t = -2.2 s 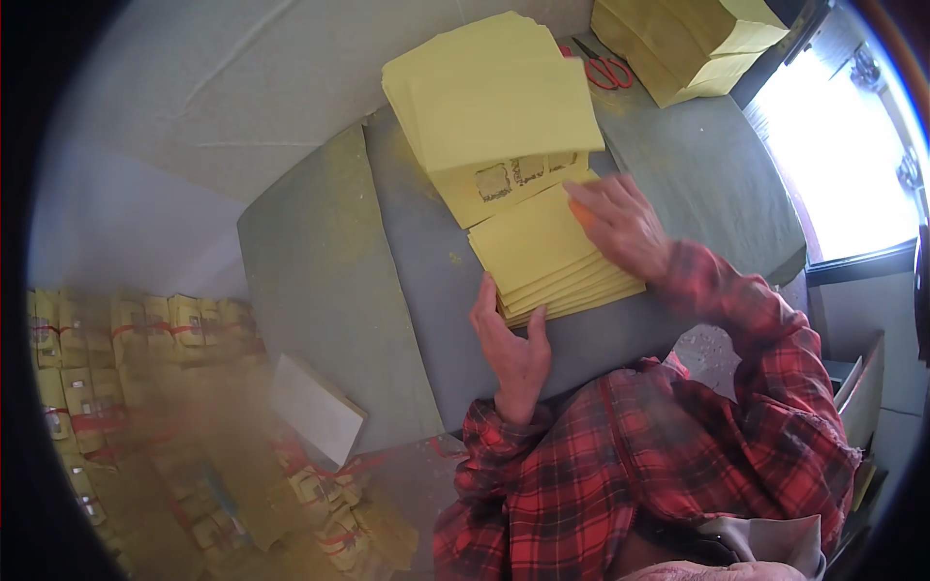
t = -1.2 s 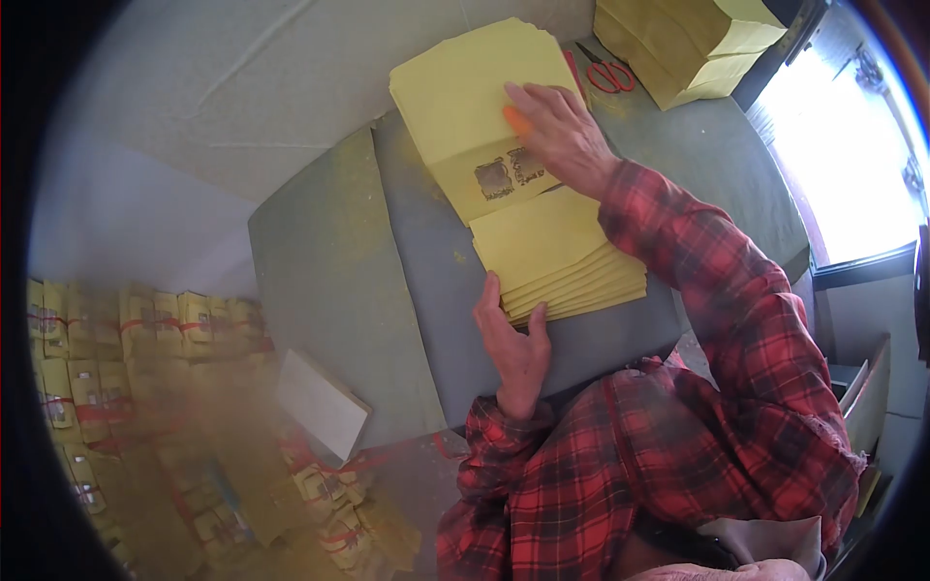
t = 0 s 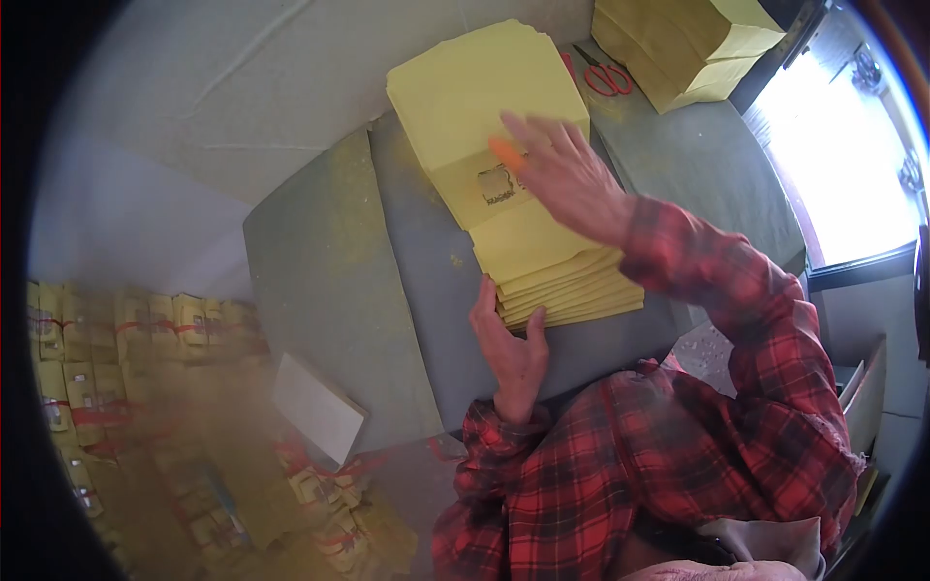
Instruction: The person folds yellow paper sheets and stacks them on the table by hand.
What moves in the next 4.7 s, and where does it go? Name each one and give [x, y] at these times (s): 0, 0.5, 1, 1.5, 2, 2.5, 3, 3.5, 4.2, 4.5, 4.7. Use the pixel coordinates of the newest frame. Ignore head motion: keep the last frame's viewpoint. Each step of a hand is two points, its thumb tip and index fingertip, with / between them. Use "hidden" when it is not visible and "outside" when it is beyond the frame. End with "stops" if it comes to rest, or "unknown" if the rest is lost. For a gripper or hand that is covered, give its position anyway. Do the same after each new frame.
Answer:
yellow paper sheet with foil squares: hidden hidden [546, 242] [536, 252] [532, 247] [545, 225] [623, 191] [596, 91] hidden hidden hidden
yellow paper sheet with foil squares: hidden hidden hidden hidden hidden hidden hidden [571, 230] [566, 233] [555, 238] [551, 239]
fanned stack of folded yellow paper: [555, 273] [555, 273] [555, 273] [555, 273] [555, 273] [555, 273] [555, 273] [555, 273] [576, 276] stops
left hand: [537, 314]/[492, 282] [538, 313]/[489, 283] [537, 288]/[504, 250] [523, 296]/[475, 268] [512, 293]/[467, 267] [515, 279]/[498, 252] [505, 280]/[486, 248] [532, 286]/[498, 254] [513, 287]/[483, 259] [537, 304]/[500, 273] [543, 302]/[506, 267]
right hand: [524, 175]/[505, 150] [581, 267]/[569, 244] [574, 266]/[562, 233] [572, 265]/[566, 238] [575, 252]/[572, 239] [587, 229]/[586, 218] [677, 176]/[666, 154] [658, 105]/[650, 81] [630, 238]/[635, 198] [620, 256]/[622, 209] [613, 261]/[604, 219]

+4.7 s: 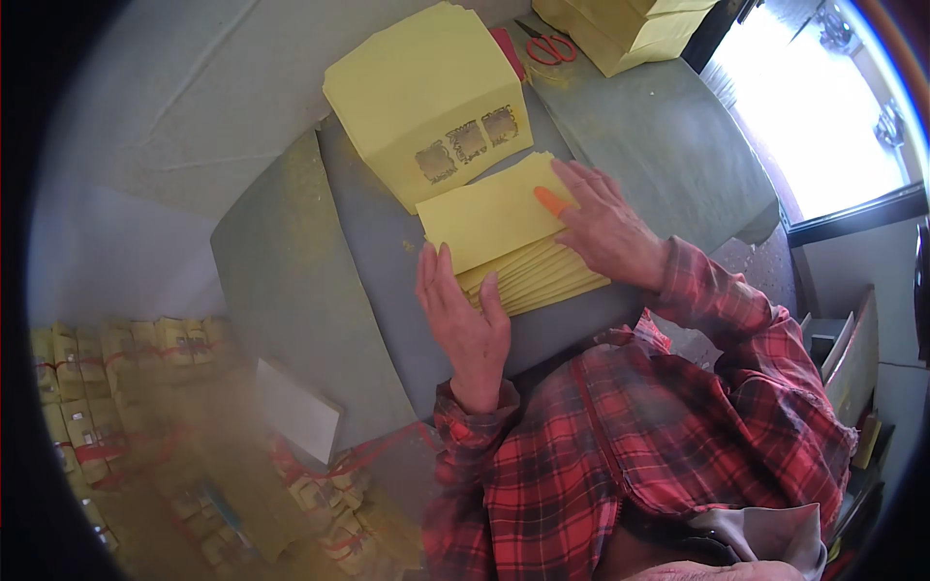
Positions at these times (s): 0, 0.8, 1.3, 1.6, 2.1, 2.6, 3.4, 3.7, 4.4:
yellow paper sheet with foil squares: [494, 214] [442, 115] hidden hidden hidden hidden hidden hidden hidden
left hand: [491, 278]/[447, 246] [486, 275]/[444, 250] [480, 277]/[429, 252] [484, 284]/[433, 260] stops
right hand: [563, 229]/[547, 186] [501, 151]/[480, 125] [475, 137]/[454, 116] [533, 250]/[507, 230] [523, 208]/[502, 189] [471, 117]/[453, 97] [528, 202]/[505, 185] [464, 138]/[438, 118] [457, 115]/[432, 91]

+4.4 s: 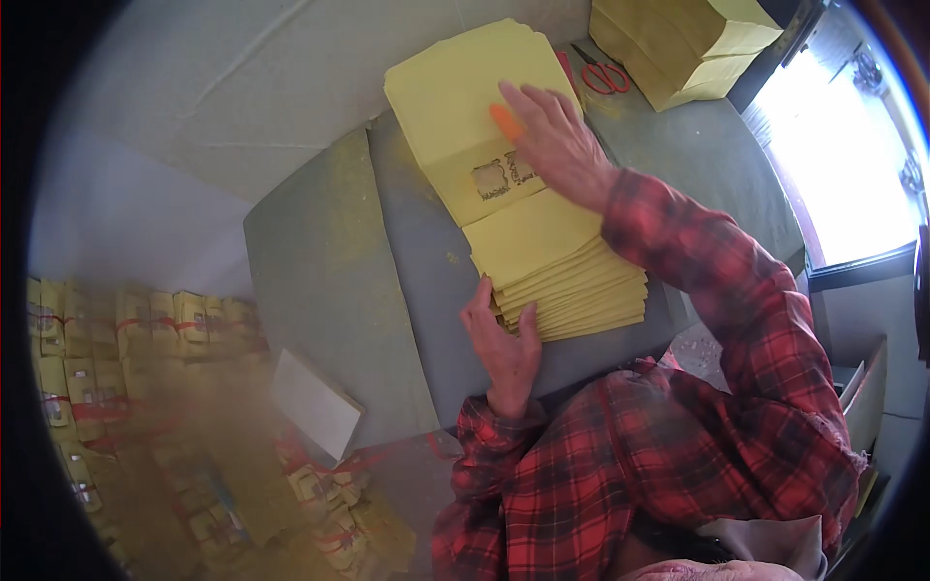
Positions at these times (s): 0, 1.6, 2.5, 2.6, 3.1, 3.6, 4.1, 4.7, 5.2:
left hand: [530, 310]/[489, 281] [531, 309]/[492, 281] [529, 309]/[488, 279] [531, 311]/[492, 279] [529, 307]/[486, 280] [531, 309]/[484, 281] [532, 309]/[486, 281] [573, 260]/[552, 213] [535, 288]/[507, 259]
right hand: [523, 139]/[502, 111] [566, 193]/[549, 172] [526, 153]/[506, 127] [525, 132]/[506, 106] [569, 250]/[546, 228] [574, 226]/[565, 209] [530, 131]/[514, 108] [566, 264]/[555, 240] [528, 148]/[506, 121]

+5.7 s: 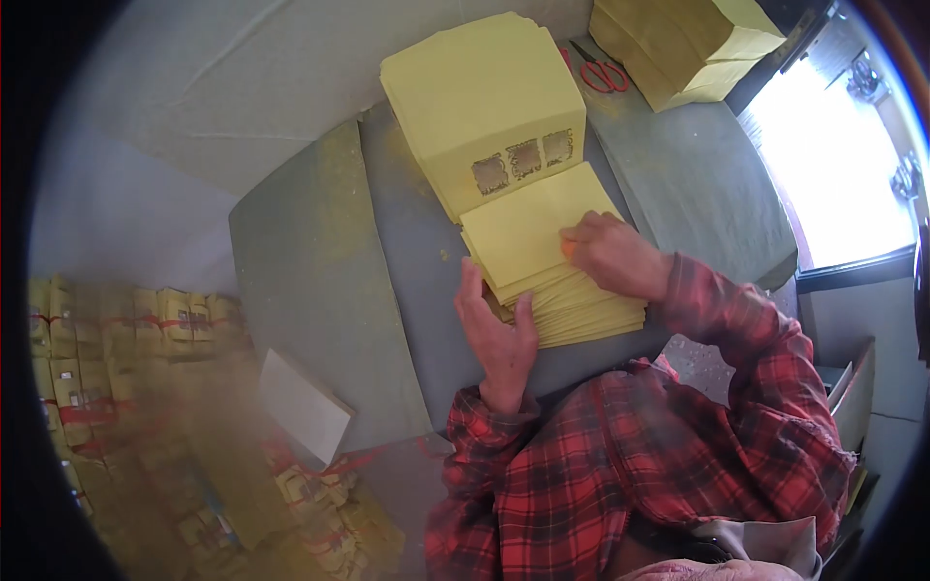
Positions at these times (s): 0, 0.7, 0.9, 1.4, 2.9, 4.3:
left hand: [524, 297]/[481, 268] [524, 296]/[477, 264] [526, 297]/[482, 264] [522, 290]/[476, 258] [433, 162]/[433, 171] [423, 152]/[434, 157]
right hand: [579, 250]/[562, 232] [576, 244]/[560, 229] [538, 167]/[515, 142] [591, 270]/[575, 255] [528, 146]/[517, 119] [526, 93]/[527, 77]

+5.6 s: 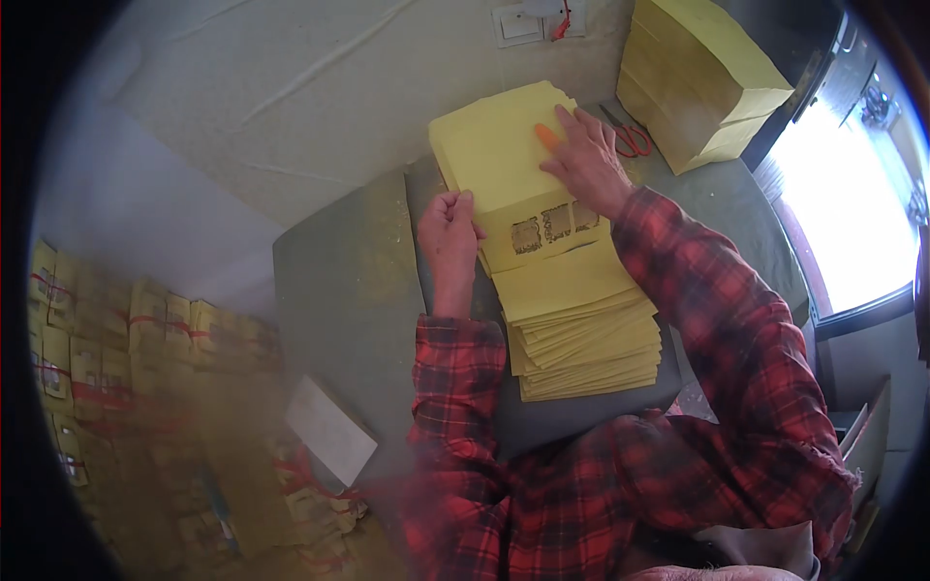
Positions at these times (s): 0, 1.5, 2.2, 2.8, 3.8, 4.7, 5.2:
left hand: [464, 198]/[468, 201] [499, 259]/[494, 253] [559, 317]/[554, 284] [556, 343]/[543, 315] [546, 343]/[506, 307] stops
right hand: [549, 159]/[547, 142] [598, 261]/[593, 230] [607, 288]/[597, 269] [578, 343]/[573, 315] [553, 209]/[534, 179] [592, 296]/[575, 273] [564, 222]/[552, 202]

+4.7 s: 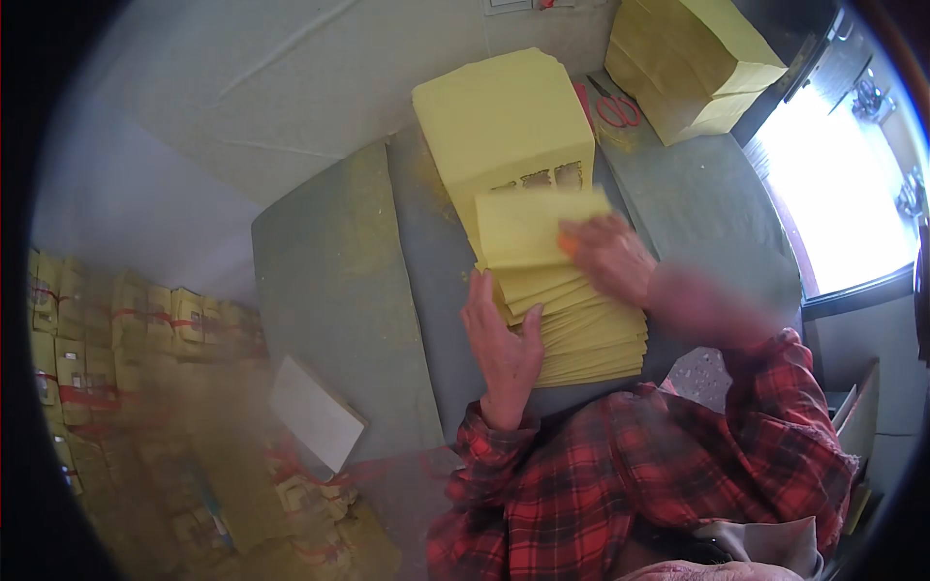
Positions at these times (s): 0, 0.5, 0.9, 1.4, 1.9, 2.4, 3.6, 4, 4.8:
right hand: [584, 263]/[566, 240] [554, 186]/[542, 164] [546, 186]/[532, 158] [573, 263]/[552, 242] [593, 271]/[573, 251] [576, 232]/[561, 209] [572, 236]/[560, 211] [545, 167]/[527, 140] [582, 265]/[568, 243]

